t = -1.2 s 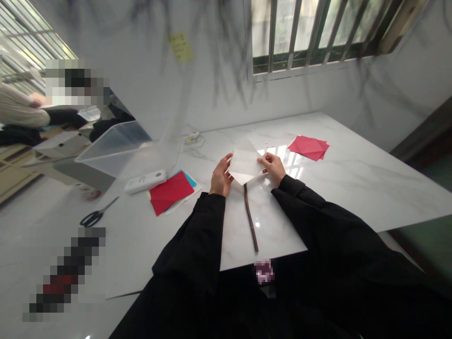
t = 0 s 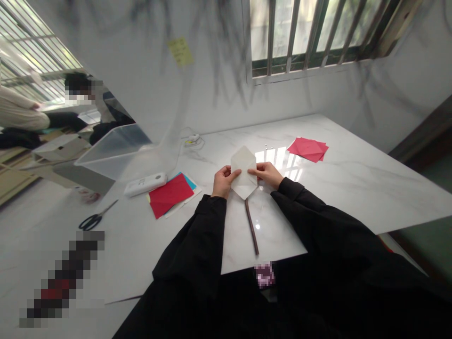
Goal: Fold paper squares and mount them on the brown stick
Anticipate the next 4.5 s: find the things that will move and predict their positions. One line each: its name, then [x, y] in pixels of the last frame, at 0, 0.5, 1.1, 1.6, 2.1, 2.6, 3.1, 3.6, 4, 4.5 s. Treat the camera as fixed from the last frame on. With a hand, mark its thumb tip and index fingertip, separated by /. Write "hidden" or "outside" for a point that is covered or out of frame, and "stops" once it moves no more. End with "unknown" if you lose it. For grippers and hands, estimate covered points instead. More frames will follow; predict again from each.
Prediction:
cream paper square: [244, 172] [244, 172] [245, 172] [246, 173] [245, 172] [246, 174] [251, 164] [258, 162] [256, 158] [250, 160]
left hand: [242, 170]/[236, 169] [244, 171]/[238, 170] [245, 173]/[239, 169] [246, 173]/[240, 169] [245, 172]/[240, 168] [246, 175]/[243, 168] [241, 167]/[238, 164] [246, 182]/[242, 157] [250, 173]/[247, 169] [251, 174]/[242, 161]
right hand: [247, 171]/[248, 173] [246, 171]/[249, 174] [247, 170]/[249, 174] [247, 170]/[248, 173] [246, 172]/[247, 175] [246, 174]/[247, 176] [251, 165]/[252, 167] [256, 157]/[259, 162] [253, 161]/[255, 165] [249, 167]/[250, 169]

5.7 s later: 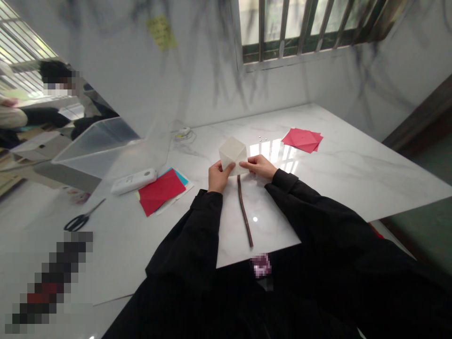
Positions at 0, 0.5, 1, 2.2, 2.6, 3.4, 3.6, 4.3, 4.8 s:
cream paper square: [234, 156] [230, 156] [230, 155] [232, 156] [233, 155] [240, 146] [242, 148] [241, 157] [239, 158]
right hand: [238, 163]/[245, 171] [239, 165]/[246, 173] [239, 166]/[247, 173] [239, 166]/[240, 168] [239, 165]/[243, 170] [241, 158]/[244, 161] stops

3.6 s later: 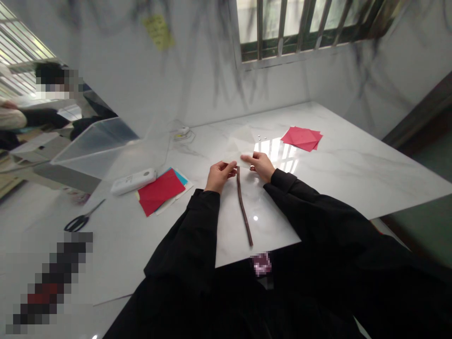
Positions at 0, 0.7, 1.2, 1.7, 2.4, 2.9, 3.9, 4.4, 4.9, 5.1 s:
cream paper square: [241, 147] [240, 156] [238, 157] [234, 162] stops

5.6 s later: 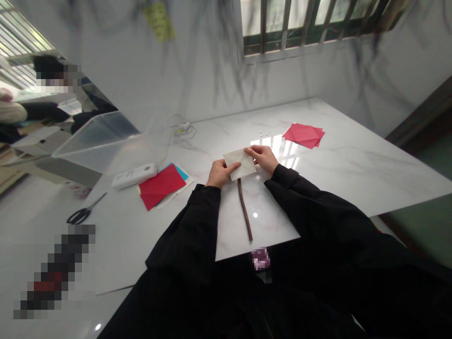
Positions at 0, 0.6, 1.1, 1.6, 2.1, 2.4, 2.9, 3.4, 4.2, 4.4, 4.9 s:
cream paper square: [239, 164] [239, 163] [234, 161] stops
left hand: [243, 163]/[239, 162] [243, 164]/[239, 164] [237, 159]/[235, 160] stops
right hand: [243, 149]/[245, 156] [245, 147]/[247, 156] [242, 153]/[244, 161] [263, 147]/[262, 144] [267, 137]/[268, 135] [269, 135]/[269, 136] unknown

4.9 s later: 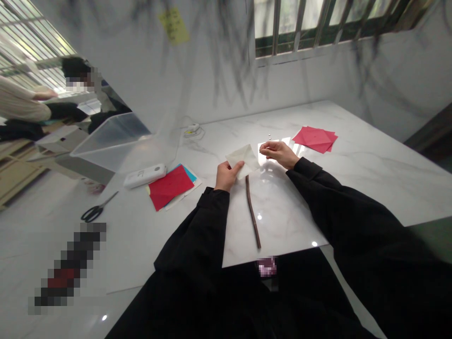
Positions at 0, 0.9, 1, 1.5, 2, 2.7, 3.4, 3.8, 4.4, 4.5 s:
right hand: [260, 151]/[261, 153] [249, 163]/[249, 163] stops

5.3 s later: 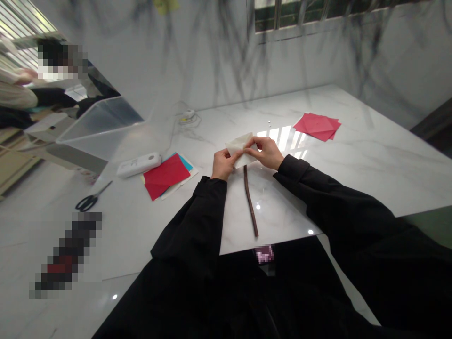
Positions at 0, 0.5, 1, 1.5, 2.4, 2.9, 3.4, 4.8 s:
cream paper square: [241, 151] [241, 150] [241, 151] [241, 151] [240, 150] [242, 150] [246, 146] [264, 151]
brown stick: [250, 201] [250, 201] [250, 201] [250, 201] [250, 201] [250, 201] [250, 201] [233, 179]
left hand: [245, 150]/[242, 150] [245, 150]/[242, 149] [245, 150]/[242, 149] [246, 150]/[243, 149] [244, 149]/[241, 149] [243, 149]/[241, 147] [235, 141]/[238, 144] [251, 158]/[252, 155]
right hand: [244, 149]/[246, 150] [245, 150]/[246, 151] [245, 150]/[246, 150] [244, 150]/[246, 151] [245, 149]/[243, 139] [243, 150]/[243, 140] [247, 146]/[247, 142] [259, 150]/[260, 152]

